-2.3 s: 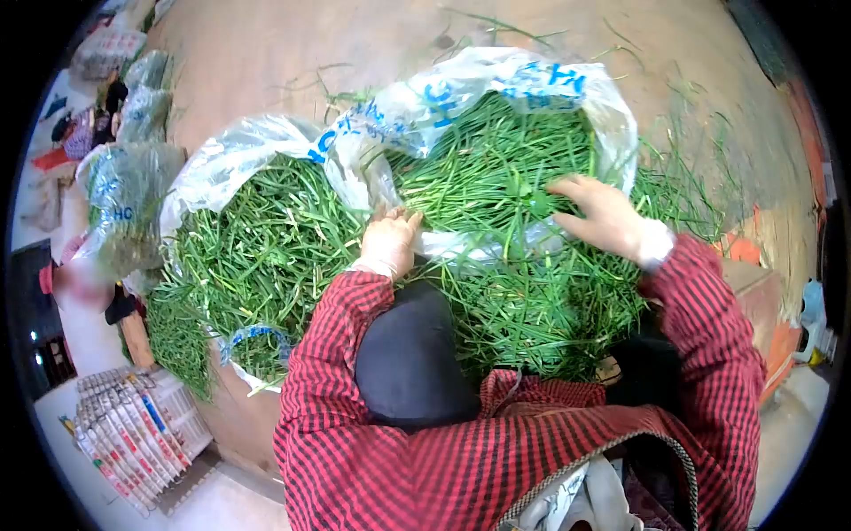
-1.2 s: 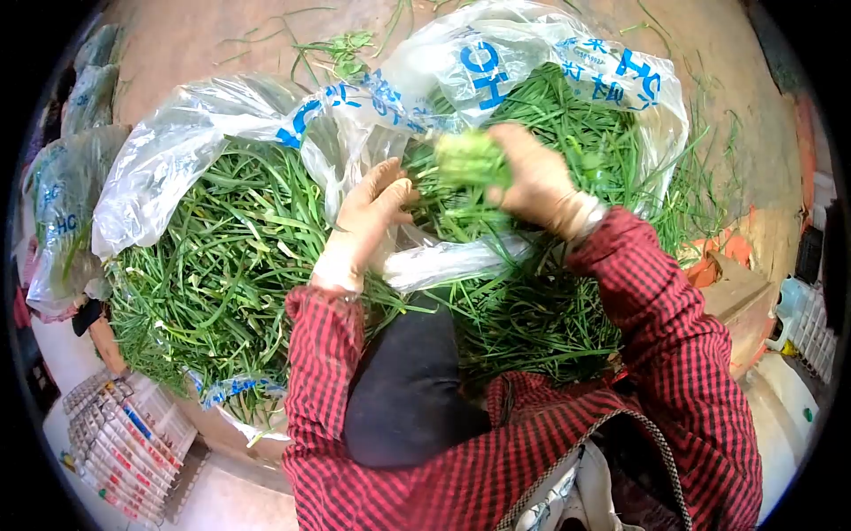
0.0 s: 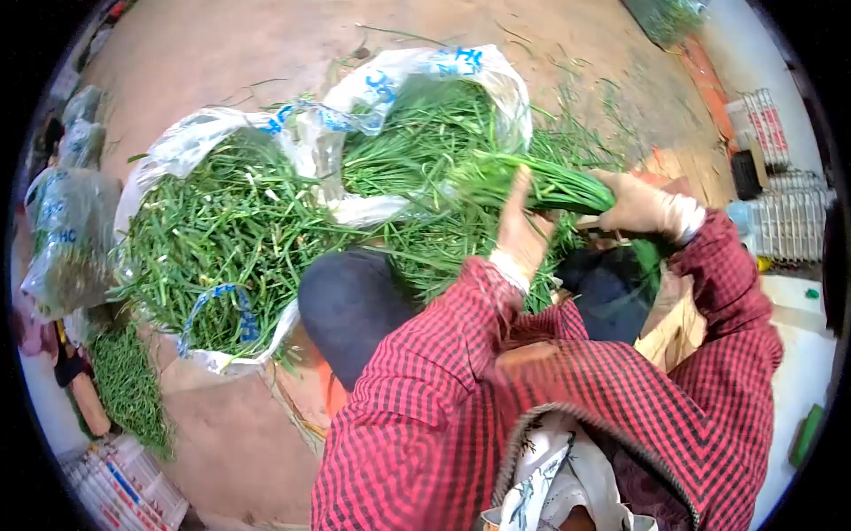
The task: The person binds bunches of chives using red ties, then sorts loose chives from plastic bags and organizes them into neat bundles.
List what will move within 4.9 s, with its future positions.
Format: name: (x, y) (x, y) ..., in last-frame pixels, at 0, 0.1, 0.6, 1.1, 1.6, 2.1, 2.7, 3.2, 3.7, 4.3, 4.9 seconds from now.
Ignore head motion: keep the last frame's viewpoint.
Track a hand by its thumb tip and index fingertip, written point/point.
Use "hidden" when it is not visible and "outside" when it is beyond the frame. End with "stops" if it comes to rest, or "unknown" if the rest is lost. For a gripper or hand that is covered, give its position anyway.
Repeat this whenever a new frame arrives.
bunch of green chives: (548, 186) (595, 200) (589, 201) (576, 261) (563, 262) (502, 310) (476, 279) (476, 294) (433, 315) (461, 342) (462, 340)
left hand: (524, 168)/(547, 168) (587, 213)/(612, 215) (588, 190)/(626, 205) (577, 222)/(582, 224) (544, 334)/(550, 306) (488, 395)/(489, 354) (465, 366)/(450, 320) (447, 376)/(449, 327) (358, 392)/(408, 329) (395, 383)/(448, 344) (380, 384)/(440, 347)
right hand: (602, 223)/(580, 180) (640, 229)/(615, 192) (623, 224)/(611, 170) (601, 281)/(603, 259) (631, 177)/(604, 160) (612, 157)/(605, 145) (548, 228)/(538, 217) (548, 250)/(550, 208) (566, 234)/(568, 224) (530, 259)/(515, 254) (559, 278)/(544, 268)

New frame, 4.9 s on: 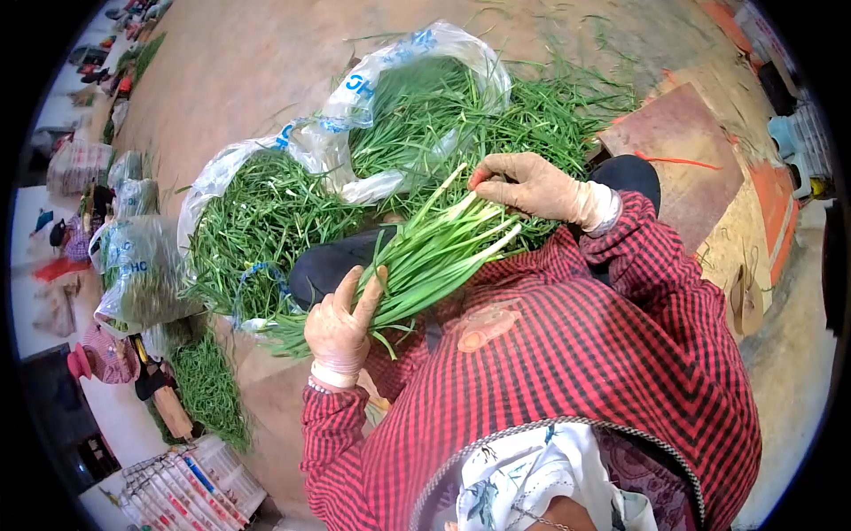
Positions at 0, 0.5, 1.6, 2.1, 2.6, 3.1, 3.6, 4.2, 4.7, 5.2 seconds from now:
bunch of green chives: (412, 265) (413, 275) (412, 290) (420, 306) (404, 287) (398, 268) (398, 254) (419, 258) (377, 242) (423, 154)
left hand: (350, 310)/(381, 269) (360, 294)/(385, 274) (359, 306)/(380, 287) (373, 308)/(391, 290) (342, 307)/(354, 284) (379, 332)/(370, 296) (400, 327)/(395, 308) (418, 326)/(413, 306) (384, 299)/(408, 286) (437, 234)/(396, 183)
right hand: (482, 191)/(476, 187) (498, 182)/(493, 177) (521, 186)/(521, 174) (497, 263)/(496, 255) (516, 223)/(496, 176) (521, 149)/(518, 150) (469, 195)/(466, 172) (458, 169)/(460, 154) (481, 158)/(474, 152) (425, 192)/(407, 149)

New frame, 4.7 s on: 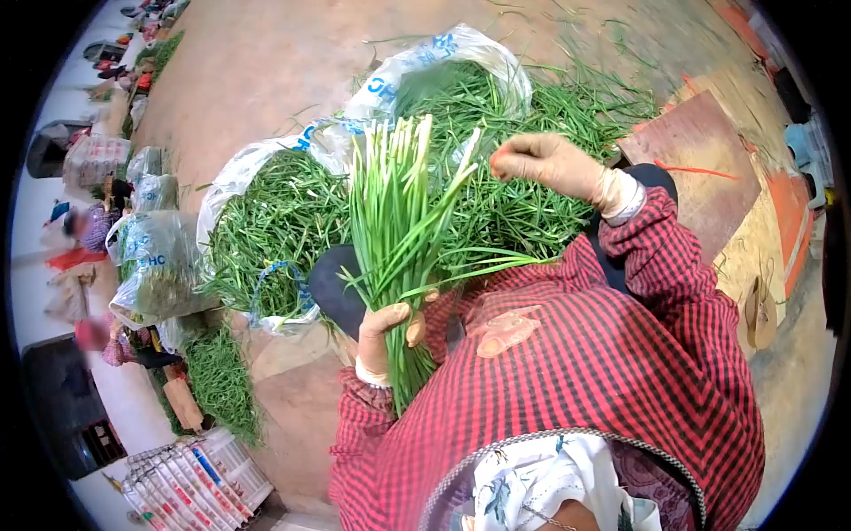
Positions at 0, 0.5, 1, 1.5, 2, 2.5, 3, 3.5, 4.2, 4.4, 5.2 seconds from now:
bunch of green chives: (396, 246) (443, 160) (541, 136) (465, 208) (468, 217) (488, 229) (384, 159) (419, 141) (382, 158) (377, 145) (356, 163)
left hand: (402, 302)/(426, 290) (456, 240)/(417, 188) (432, 180)/(436, 155) (407, 163)/(418, 98) (425, 161)/(422, 120) (468, 175)/(473, 142) (291, 109)/(286, 98) (314, 82)/(317, 77) (288, 115)/(288, 115) (270, 130)/(285, 122) (222, 176)/(234, 163)
right hand: (500, 165)/(494, 159) (445, 198)/(427, 155) (536, 157)/(509, 154) (465, 224)/(456, 244) (463, 184)/(458, 158) (430, 106)/(426, 118) (453, 124)/(442, 28) (481, 97)/(464, 73) (495, 229)/(495, 227) (448, 241)/(436, 226) (528, 213)/(527, 196)

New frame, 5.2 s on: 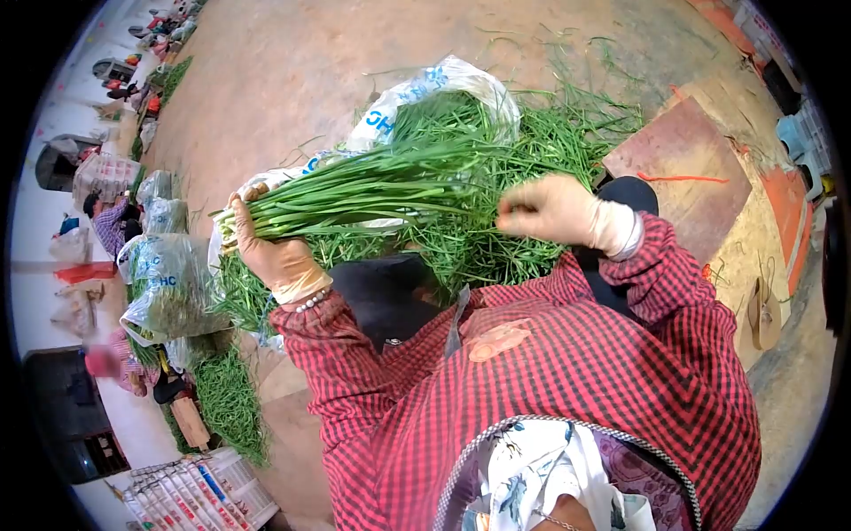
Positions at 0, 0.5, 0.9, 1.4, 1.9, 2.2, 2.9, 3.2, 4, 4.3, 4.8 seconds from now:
bunch of green chives: (352, 192) (391, 183) (358, 189) (388, 193) (385, 195) (387, 193) (390, 198) (338, 209) (725, 145) (682, 139) (607, 93)
left hand: (235, 202)/(246, 191) (270, 168)/(285, 164) (233, 198)/(251, 188) (250, 219)/(263, 205) (273, 217)/(261, 204) (253, 223)/(265, 208) (251, 227)/(266, 217) (246, 204)/(259, 198) (403, 127)/(403, 120) (353, 170)/(354, 166) (365, 180)/(370, 183)
right hand: (507, 232)/(508, 216) (455, 225)/(461, 214) (522, 262)/(520, 260) (583, 107)/(567, 116) (476, 227)/(485, 257) (440, 258)/(445, 279) (454, 231)/(453, 249) (506, 219)/(502, 175) (707, 153)/(709, 131) (677, 161)/(687, 142) (481, 130)/(473, 116)

